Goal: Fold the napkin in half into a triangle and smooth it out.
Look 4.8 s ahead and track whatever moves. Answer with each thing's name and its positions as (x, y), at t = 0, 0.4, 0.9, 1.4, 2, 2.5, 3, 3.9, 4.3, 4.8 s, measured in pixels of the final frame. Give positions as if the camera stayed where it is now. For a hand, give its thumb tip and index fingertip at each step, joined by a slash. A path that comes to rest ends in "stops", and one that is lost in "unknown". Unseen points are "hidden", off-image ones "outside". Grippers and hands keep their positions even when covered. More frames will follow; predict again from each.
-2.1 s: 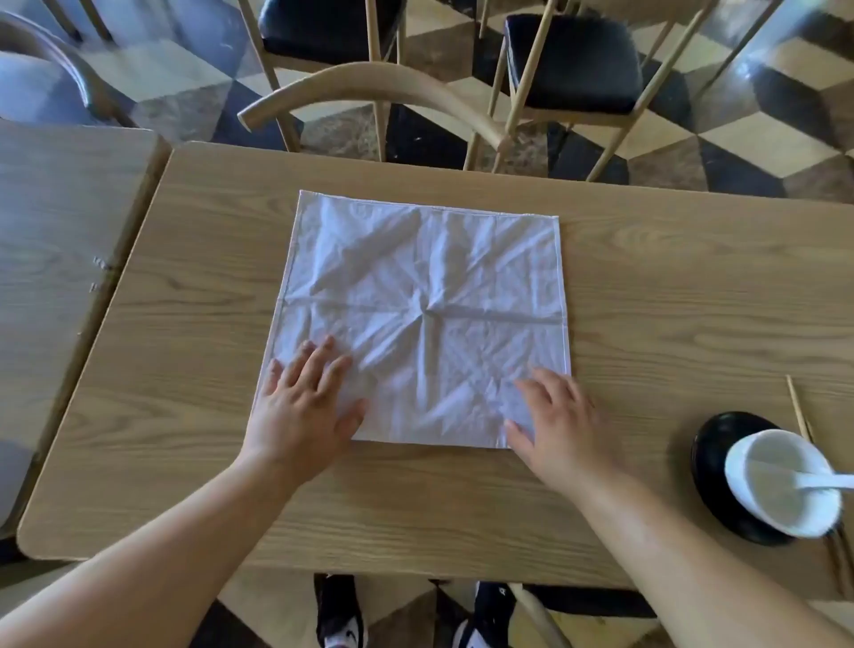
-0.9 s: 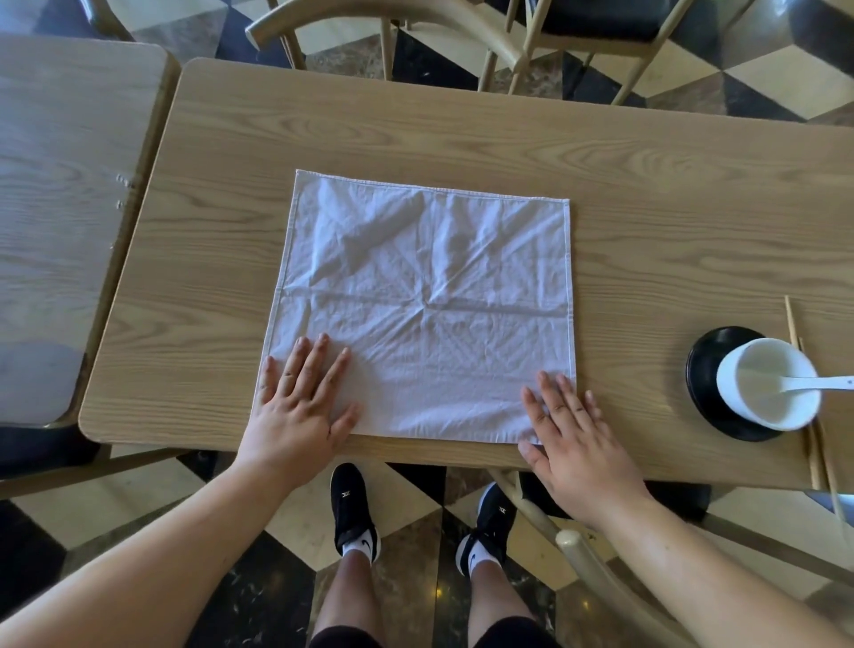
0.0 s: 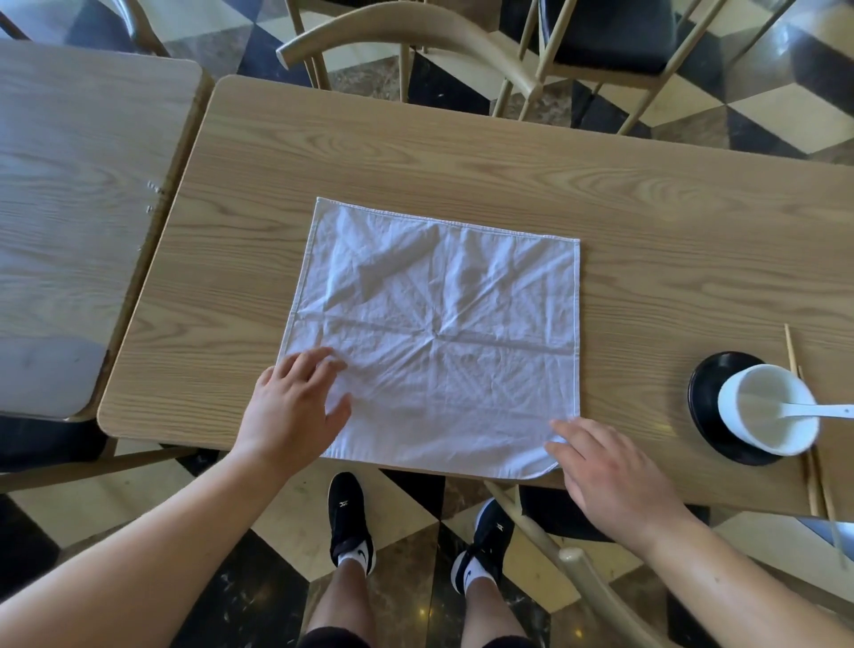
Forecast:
white cloth napkin: (436, 338) (432, 339) (424, 332) (374, 317) (366, 301) (366, 283) (375, 297) (375, 259) stops
left hand: (348, 396)/(338, 369) (310, 324)/(281, 289) (305, 299)/(256, 258) (300, 293)/(257, 258) (299, 293)/(261, 259) (305, 300)/(259, 262) (309, 306)/(262, 265) (308, 303)/(257, 261) (371, 274)/(352, 256) (464, 313)/(465, 273)
right hand: (579, 481)/(557, 453) (579, 477)/(570, 470) (488, 382)/(482, 382) (365, 243)/(371, 251) (318, 191)/(328, 196) (392, 223)/(398, 224) (516, 223)/(535, 203) (504, 217)/(513, 187) stops

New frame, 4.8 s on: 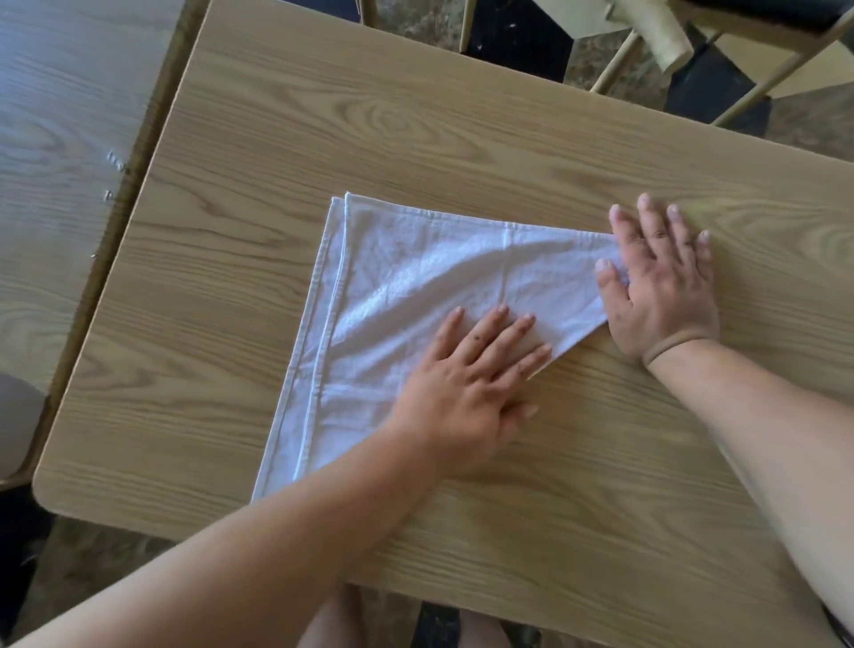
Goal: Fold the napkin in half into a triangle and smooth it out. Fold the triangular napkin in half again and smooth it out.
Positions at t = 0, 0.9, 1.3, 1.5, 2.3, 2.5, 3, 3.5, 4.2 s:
white cloth napkin: (407, 327) (407, 327) (407, 327) (407, 327) (407, 327) (407, 327) (423, 340) (408, 344) (391, 397)
left hand: (525, 398)/(535, 341) (456, 420)/(433, 374) (470, 306)/(462, 232) (368, 257)/(347, 186) (369, 252)/(349, 185) (370, 253)/(352, 185) (369, 254)/(351, 185) (367, 262)/(346, 185) (356, 367)/(337, 303)
right hand: (609, 262)/(627, 210) (608, 263)/(628, 212) (608, 263)/(625, 213) (608, 262)/(624, 213) (386, 331)/(387, 266) (519, 282)/(527, 227) (629, 271)/(679, 238) (623, 290)/(622, 303) (468, 397)/(471, 384)

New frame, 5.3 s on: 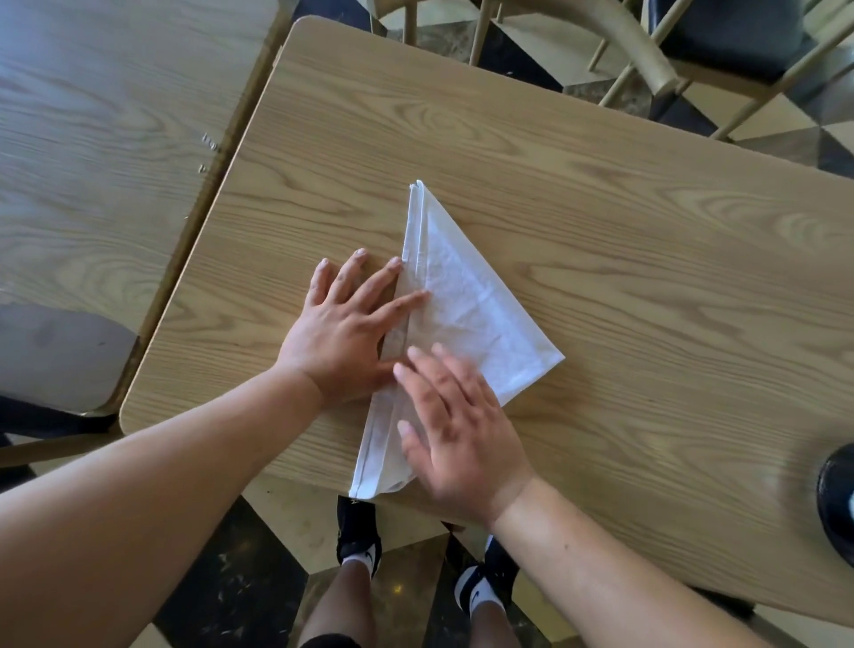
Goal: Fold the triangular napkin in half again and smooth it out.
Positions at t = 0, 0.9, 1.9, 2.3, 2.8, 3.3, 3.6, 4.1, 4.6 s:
left hand: (421, 357)/(423, 288) (527, 386)/(537, 340) (461, 237)/(457, 190) (538, 408)/(534, 344) (442, 462)/(451, 404) (393, 491)/(411, 470) (378, 496)/(392, 479) (420, 478)/(425, 462) (395, 378)/(404, 341)
right hand: (406, 423)/(408, 368) (537, 358)/(554, 307) (539, 353)/(554, 306) (539, 359)/(553, 306) (539, 351)/(555, 305) (537, 354)/(554, 305) (492, 427)/(483, 392) (434, 468)/(435, 453) (451, 443)/(439, 441)

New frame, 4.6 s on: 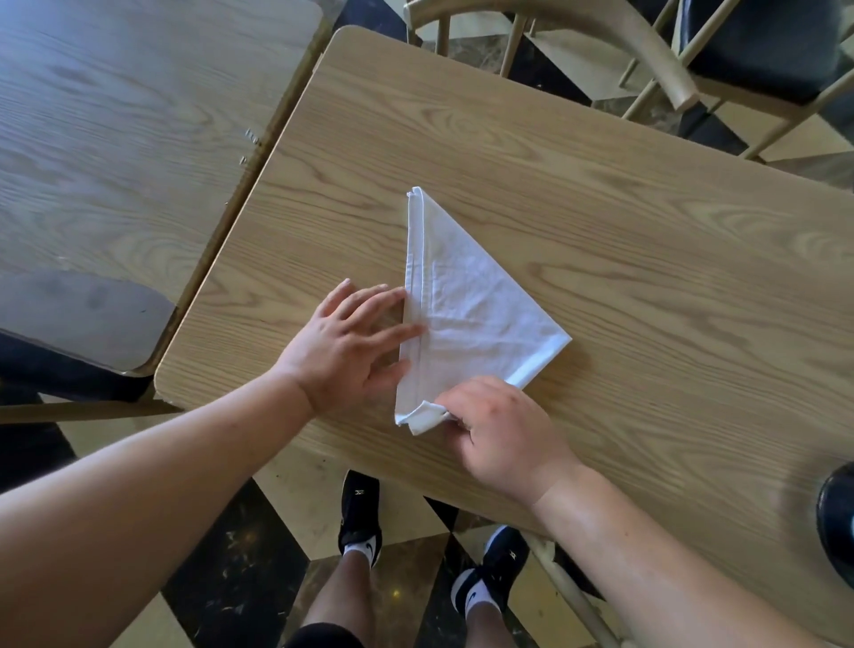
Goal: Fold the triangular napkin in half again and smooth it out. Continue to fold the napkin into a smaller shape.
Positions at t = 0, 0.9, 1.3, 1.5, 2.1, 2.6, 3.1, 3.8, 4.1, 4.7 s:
white cloth napkin: (467, 325) (460, 272) (461, 268) (461, 268) (461, 268) (461, 268) (461, 268) (461, 268) (460, 273) (478, 340)
left hand: (405, 362)/(416, 328) (385, 334)/(396, 308) (387, 334)/(381, 272) (396, 344)/(401, 288) (397, 349)/(408, 299) (503, 313)/(512, 283) (452, 234)/(459, 188) (448, 220)/(446, 182) (455, 223)/(443, 194) (423, 368)/(425, 370)
right hand: (453, 424)/(442, 423) (442, 203)/(441, 209) (449, 199)/(467, 194) (430, 280)/(435, 248) (536, 293)/(551, 257) (538, 294)/(553, 255) (537, 291)/(553, 256) (537, 292)/(553, 257) (534, 294)/(549, 259) (467, 415)/(490, 356)

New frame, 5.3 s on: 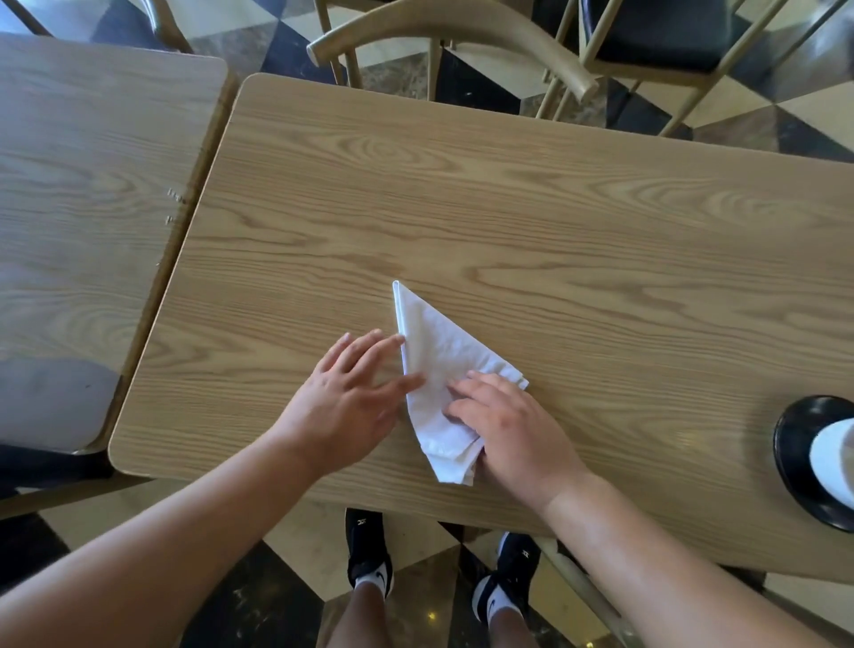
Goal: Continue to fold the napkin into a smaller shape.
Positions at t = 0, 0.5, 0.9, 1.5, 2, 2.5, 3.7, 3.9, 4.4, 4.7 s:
white cloth napkin: (450, 378) (439, 338) stops
left hand: (391, 409)/(413, 381) (394, 391)/(393, 342) (388, 382)/(388, 342) (393, 381)/(403, 331) (393, 384)/(404, 334) (412, 358)/(398, 344) (419, 291)/(425, 258) stops
right hand: (474, 422)/(449, 417) (430, 328)/(434, 330) (414, 304)/(438, 308) (419, 309)/(431, 300) (490, 330)/(498, 295) (493, 330)/(499, 292) (494, 329)/(500, 293) (494, 327)/(498, 294) (418, 331)/(428, 285) (491, 338)/(494, 298)

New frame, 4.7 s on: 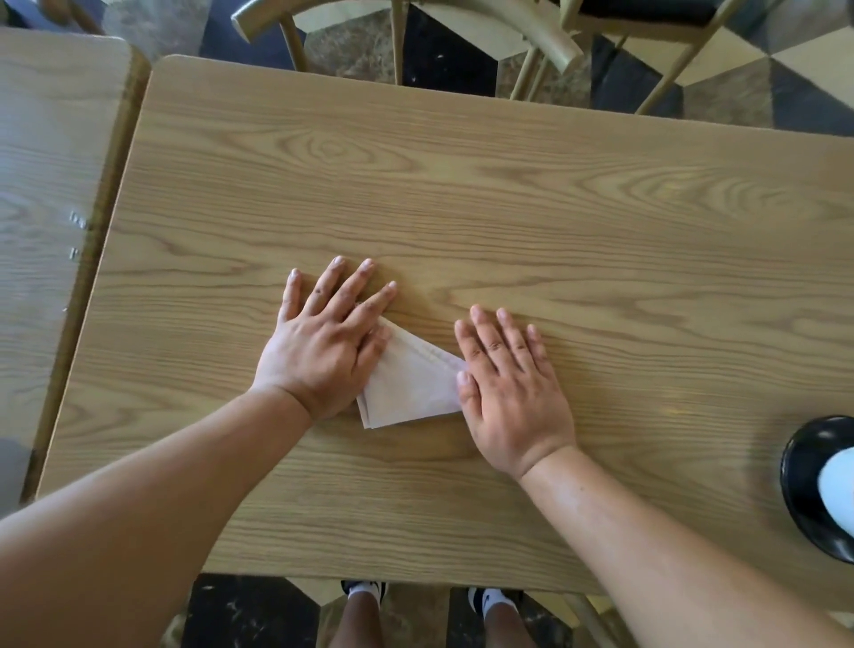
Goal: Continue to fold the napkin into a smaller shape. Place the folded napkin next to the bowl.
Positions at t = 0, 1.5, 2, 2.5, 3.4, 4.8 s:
white cloth napkin: (403, 377) (403, 377) (421, 413) (573, 461) outside outside
left hand: (379, 324)/(386, 282) (381, 338)/(378, 298) (382, 388)/(360, 391) (571, 491)/(535, 473) outside outside
right hand: (467, 373)/(469, 324) (468, 372)/(468, 324) (516, 396)/(521, 368) (593, 489)/(586, 477) outside outside

